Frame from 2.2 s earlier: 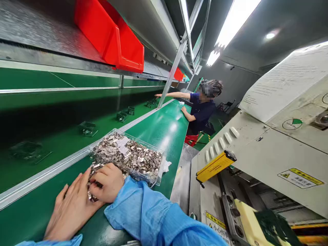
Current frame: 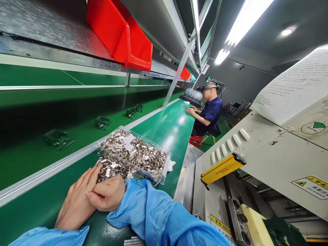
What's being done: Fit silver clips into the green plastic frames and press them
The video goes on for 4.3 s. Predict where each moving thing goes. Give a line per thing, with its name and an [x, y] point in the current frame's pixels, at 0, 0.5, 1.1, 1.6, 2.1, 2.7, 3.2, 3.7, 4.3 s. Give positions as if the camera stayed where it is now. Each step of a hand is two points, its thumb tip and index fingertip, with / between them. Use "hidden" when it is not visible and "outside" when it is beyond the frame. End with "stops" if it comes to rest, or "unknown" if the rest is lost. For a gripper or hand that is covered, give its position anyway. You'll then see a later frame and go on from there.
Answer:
left hand: [98, 185]/[101, 168] [101, 183]/[100, 166] [103, 185]/[103, 165] [97, 171]/[94, 157] [99, 174]/[105, 159] [94, 163]/[92, 159] unknown
right hand: [82, 197]/[99, 199] [88, 189]/[102, 193] [91, 184]/[103, 190] [94, 181]/[104, 188] [94, 181]/[105, 187] [97, 184]/[106, 190] [97, 183]/[108, 189] [111, 202]/[120, 204] [108, 197]/[110, 197]

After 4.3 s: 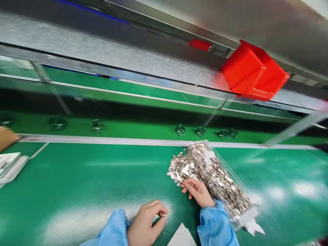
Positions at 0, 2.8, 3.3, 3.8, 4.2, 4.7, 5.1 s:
green plastic frame: hidden hidden hidden hidden [157, 199] [158, 203] [160, 206]
small silver clip: hidden hidden [210, 196] [190, 207] [166, 208] [162, 211] [163, 211]
right hand: [185, 184]/[182, 186] [198, 182]/[195, 185] [211, 194]/[210, 194] [192, 210]/[191, 214] [169, 209]/[167, 212] [164, 211]/[163, 214] [165, 209]/[163, 214]

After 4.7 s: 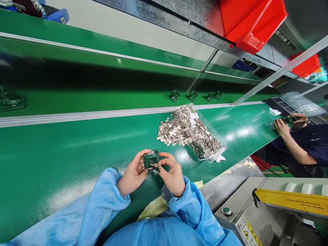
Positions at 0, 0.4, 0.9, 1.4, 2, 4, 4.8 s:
green plastic frame: [151, 161] [153, 163] [151, 165] [153, 171] [158, 201] [184, 201] [174, 198]
left hand: [153, 169]/[151, 152] [153, 169]/[152, 154] [152, 166]/[151, 156] [153, 173]/[153, 161] [157, 204]/[159, 186] [188, 215]/[179, 195] [170, 201]/[172, 187]
right hand: [157, 165]/[156, 168] [157, 164]/[157, 167] [154, 165]/[157, 167] [154, 174]/[161, 174] [161, 205]/[167, 207] [172, 221]/[178, 234] [173, 200]/[172, 204]

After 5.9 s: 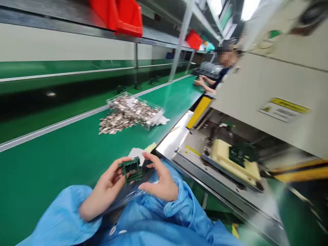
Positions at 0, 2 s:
green plastic frame: [132, 170] [180, 161]
left hand: [130, 173]/[132, 161] [185, 156]/[186, 150]
right hand: [138, 184]/[143, 156] [301, 225]/[280, 224]

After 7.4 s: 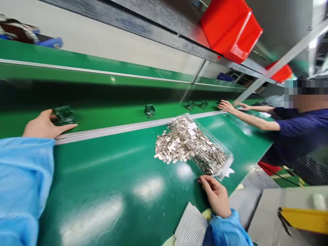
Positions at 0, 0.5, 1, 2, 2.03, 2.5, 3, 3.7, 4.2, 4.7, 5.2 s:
green plastic frame: [65, 116] [122, 169] [138, 189] [183, 212] [183, 212] [184, 217] [182, 223] [194, 241] [209, 220] [209, 220] [198, 227]
small silver clip: hidden [170, 148] [183, 153] [186, 215] [186, 215] [185, 218] [184, 228] hidden hidden hidden hidden
left hand: [79, 126]/[60, 116] [131, 177]/[118, 165] [149, 202]/[136, 183] [185, 228]/[178, 198] [186, 228]/[178, 199] [184, 222]/[178, 201] [186, 224]/[178, 204] outside/[185, 217] [214, 230]/[202, 204] [213, 228]/[200, 202] [203, 238]/[190, 208]
right hand: [201, 178]/[199, 179] [172, 150]/[170, 149] [182, 156]/[180, 158] [186, 215]/[185, 216] [186, 215]/[185, 216] [186, 217]/[186, 220] [186, 223]/[190, 221] outside/[216, 244] outside [184, 245]/outside outside

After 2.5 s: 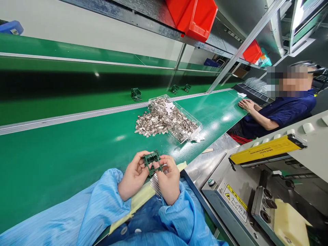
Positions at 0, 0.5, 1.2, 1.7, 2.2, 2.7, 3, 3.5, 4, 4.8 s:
green plastic frame: [153, 163] [151, 166] [158, 172] [173, 163] [173, 164] [164, 168] [164, 169] [166, 170] [188, 197] [326, 236]
left hand: [153, 165]/[150, 155] [154, 167]/[150, 157] [161, 178]/[155, 164] [177, 169]/[171, 157] [176, 168]/[169, 156] [167, 173]/[161, 160] [165, 174]/[161, 161] [163, 174]/[163, 163] [181, 199]/[182, 179] outside/[317, 209]
right hand: [156, 163]/[156, 166] [154, 165]/[158, 166] [183, 180]/[179, 179] [165, 187]/[160, 195] [161, 189]/[160, 199] [176, 189]/[171, 187] [173, 176]/[171, 175] [166, 171]/[167, 173] [190, 218]/[196, 181] outside

